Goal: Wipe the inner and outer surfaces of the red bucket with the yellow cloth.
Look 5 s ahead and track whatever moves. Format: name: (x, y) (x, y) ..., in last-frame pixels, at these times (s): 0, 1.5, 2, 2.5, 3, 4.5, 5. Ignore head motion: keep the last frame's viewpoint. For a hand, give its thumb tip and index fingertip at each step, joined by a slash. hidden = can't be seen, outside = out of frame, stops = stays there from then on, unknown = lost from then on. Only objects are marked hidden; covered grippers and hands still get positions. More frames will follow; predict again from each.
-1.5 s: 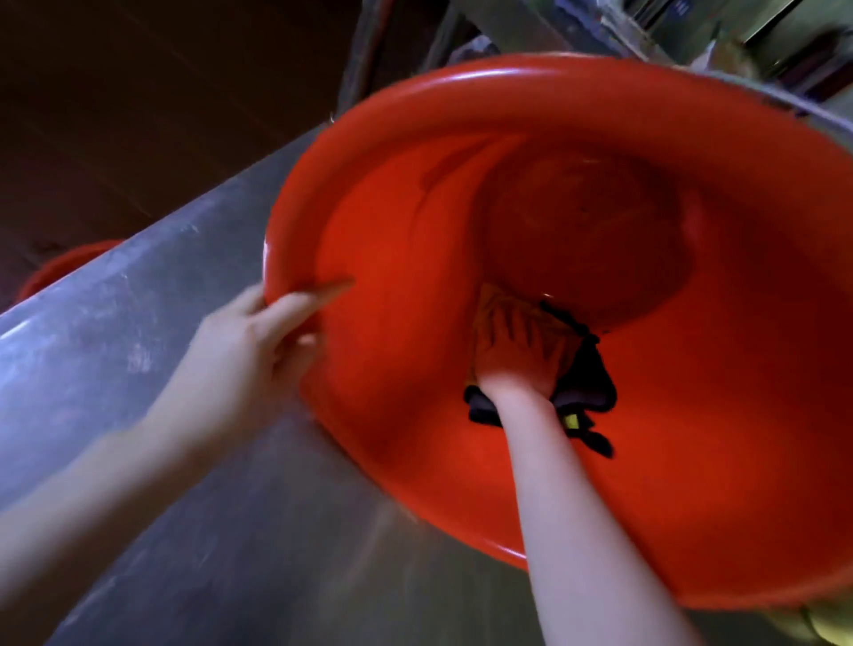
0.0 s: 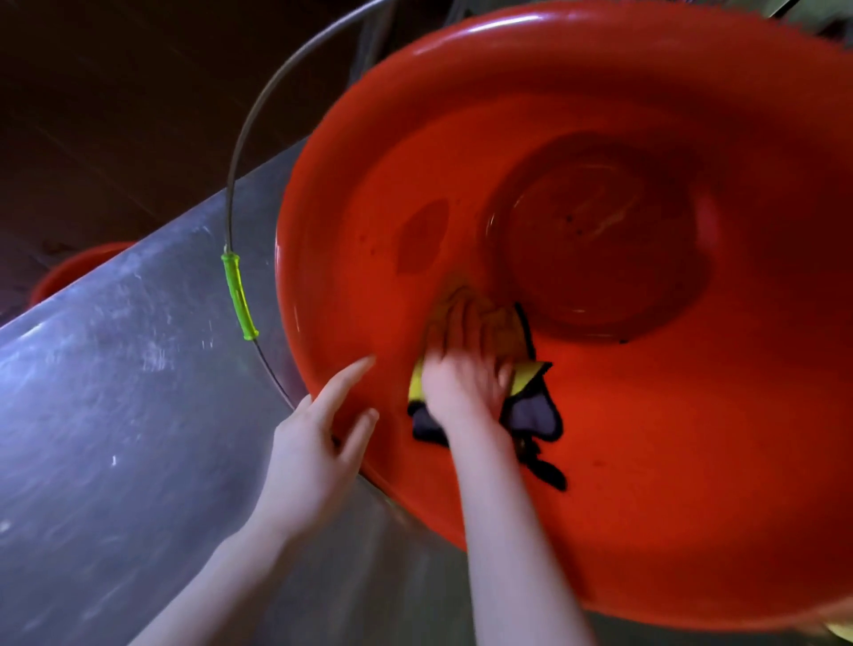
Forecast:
red bucket with wire handle: (586, 313) (585, 329) (555, 280) (545, 283) (540, 281) (603, 357) (578, 314)
yellow cloth with dark grey backing: (482, 373) (456, 440) (491, 344) (466, 335) (416, 393) (484, 343) (489, 343)
left hand: (372, 415)/(374, 359) (325, 399)/(333, 363) (323, 406)/(324, 375) (326, 406)/(327, 376) (322, 408)/(325, 373) (287, 356)/(284, 359) (294, 329)/(313, 302)
right hand: (438, 333)/(465, 299) (384, 412)/(409, 362) (450, 312)/(469, 288) (435, 296)/(459, 270) (363, 359)/(390, 320) (459, 308)/(480, 278) (455, 306)/(476, 281)

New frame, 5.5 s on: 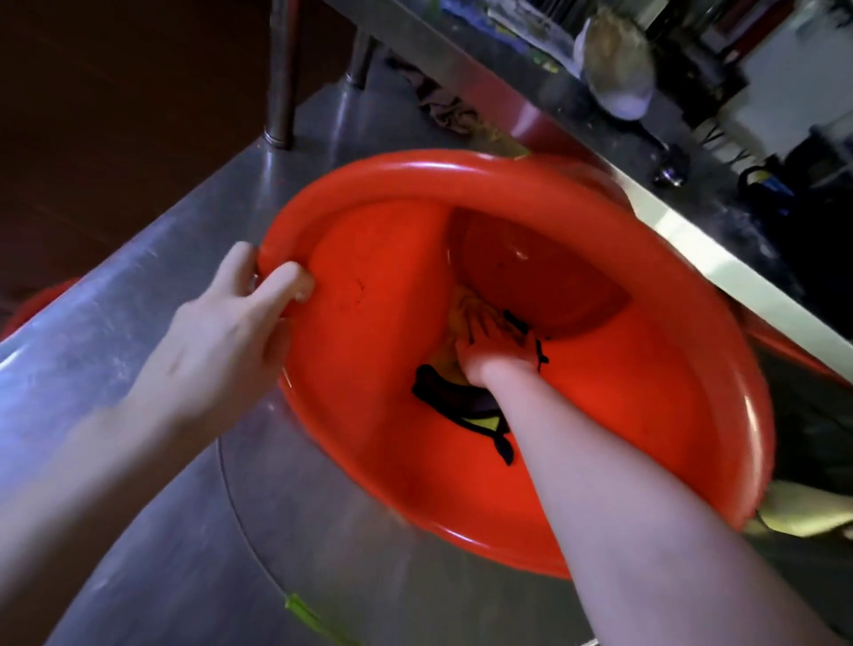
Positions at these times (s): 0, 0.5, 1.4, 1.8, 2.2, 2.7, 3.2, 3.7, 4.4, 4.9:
red bucket with wire handle: (520, 353) (526, 355) (495, 304) (473, 273) (474, 284) (487, 305) (490, 300) (501, 319) (480, 285) (466, 265)
yellow cloth with dark grey backing: (473, 370) (444, 387) (389, 384) (424, 302) (462, 323) (388, 381) (424, 357) (436, 318) (413, 377) (421, 321)
left hand: (277, 328)/(304, 287) (288, 353)/(308, 326) (306, 417)/(313, 385) (306, 405)/(309, 374) (267, 344)/(279, 281) (291, 384)/(296, 319) (310, 389)/(312, 326) (308, 414)/(315, 349) (292, 393)/(280, 319) (291, 395)/(275, 326)
right hand: (462, 335)/(473, 310) (409, 362)/(424, 326) (350, 361)/(378, 322) (394, 275)/(411, 253) (428, 299)/(443, 277) (336, 361)/(356, 327) (387, 332)/(412, 298) (410, 291)/(429, 266) (364, 365)/(379, 321) (383, 295)/(406, 272)

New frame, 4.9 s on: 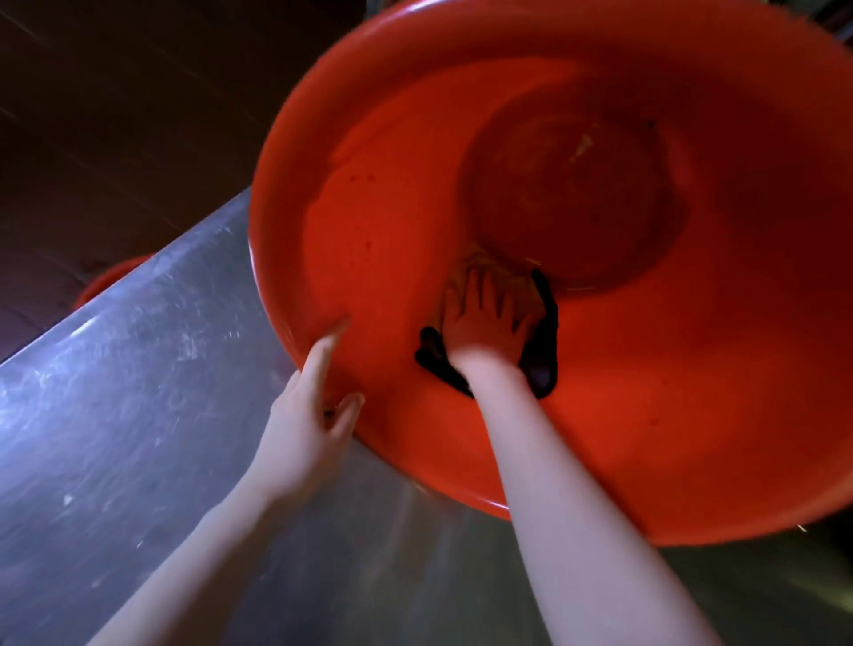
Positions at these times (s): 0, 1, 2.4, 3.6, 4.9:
red bucket with wire handle: (566, 266) (555, 254) (505, 226) (518, 137) outside
yellow cloth with dark grey backing: (490, 326) (506, 313) (422, 300) (437, 172) (375, 150)
left hand: (356, 392)/(350, 316) (323, 340)/(335, 252) (321, 375)/(314, 296) outside outside
right hand: (453, 294)/(477, 272) (467, 283)/(489, 263) (382, 271)/(411, 237) (490, 141)/(494, 111) (367, 185)/(372, 153)

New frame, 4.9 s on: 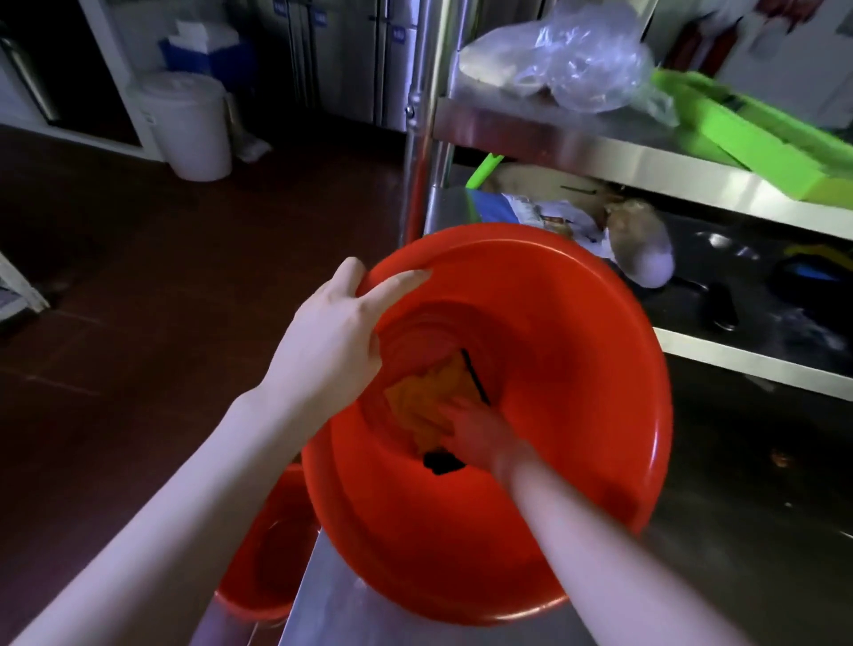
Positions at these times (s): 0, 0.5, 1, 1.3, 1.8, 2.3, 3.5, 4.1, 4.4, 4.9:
red bucket with wire handle: (486, 420) (492, 404) (503, 392) (499, 397) (496, 408) (500, 400) (508, 402) (503, 400) (501, 399) (496, 395)
yellow cloth with dark grey backing: (435, 406) (422, 412) (419, 345) (470, 403) (381, 428) (473, 340) (374, 399) (460, 377) (404, 411) (456, 377)
left hand: (355, 331)/(418, 264) (354, 315)/(412, 258) (360, 321)/(420, 260) (363, 321)/(423, 262) (359, 326)/(415, 264) (360, 337)/(414, 271) (362, 333)/(415, 271) (355, 333)/(409, 271) (351, 334)/(405, 270) (351, 329)/(401, 268)
right hand: (440, 437)/(431, 404) (407, 437)/(389, 426) (421, 362)/(410, 331) (476, 405)/(472, 384) (385, 443)/(385, 431) (445, 363)/(443, 315) (371, 417)/(365, 391) (466, 373)/(456, 354) (398, 423)/(387, 410) (460, 365)/(453, 347)

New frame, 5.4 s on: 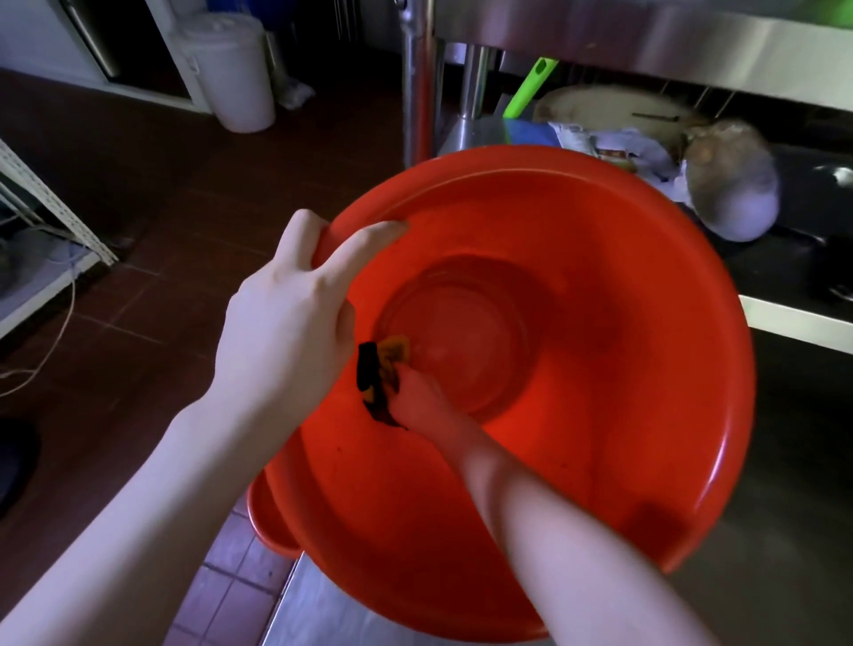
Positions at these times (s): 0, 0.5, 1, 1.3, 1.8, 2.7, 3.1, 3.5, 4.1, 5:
red bucket with wire handle: (509, 390) (512, 395) (521, 380) (542, 391) (546, 400) (519, 474) (499, 530) (486, 517) (472, 490) (466, 494)
yellow cloth with dark grey backing: (381, 377) (512, 375) (402, 339) (468, 401) (571, 362) outside (532, 461) (459, 404) (438, 394) (630, 420)
left hand: (325, 302)/(389, 219) (330, 303)/(396, 220) (334, 302)/(399, 216) (339, 332)/(370, 246) (374, 366)/(384, 276) (584, 556)/(531, 449) (364, 380)/(360, 424) (347, 363)/(359, 401) (333, 355)/(354, 326) (333, 376)/(335, 311)
right hand: (385, 383)/(389, 377) (507, 362)/(510, 347) (399, 341)/(390, 325) (432, 393)/(425, 389) (597, 370)/(590, 348) unknown

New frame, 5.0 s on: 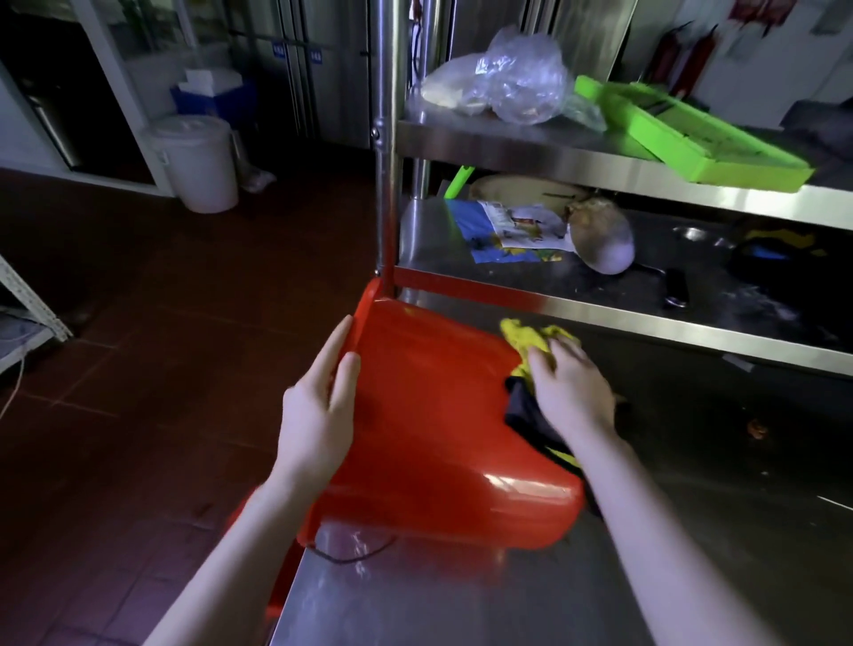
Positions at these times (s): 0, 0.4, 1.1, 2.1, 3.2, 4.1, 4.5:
red bucket with wire handle: (440, 424) (490, 418) (482, 413) (488, 429) (435, 432) (425, 411) (435, 410)
yellow cloth with dark grey backing: (546, 389) (454, 373) (544, 384) (550, 391) (477, 382) (409, 383) (438, 353)
left hand: (350, 353)/(350, 314) (379, 422)/(381, 372) (396, 353)/(407, 307) (366, 433)/(387, 387) (319, 346)/(324, 311) (301, 440)/(292, 394) (311, 436)/(305, 391)
right hand: (534, 350)/(537, 348) (415, 352)/(426, 323) (513, 352)/(517, 333) (528, 351)/(530, 344) (441, 355)/(448, 337) (386, 371)/(390, 337) (404, 329)/(407, 308)

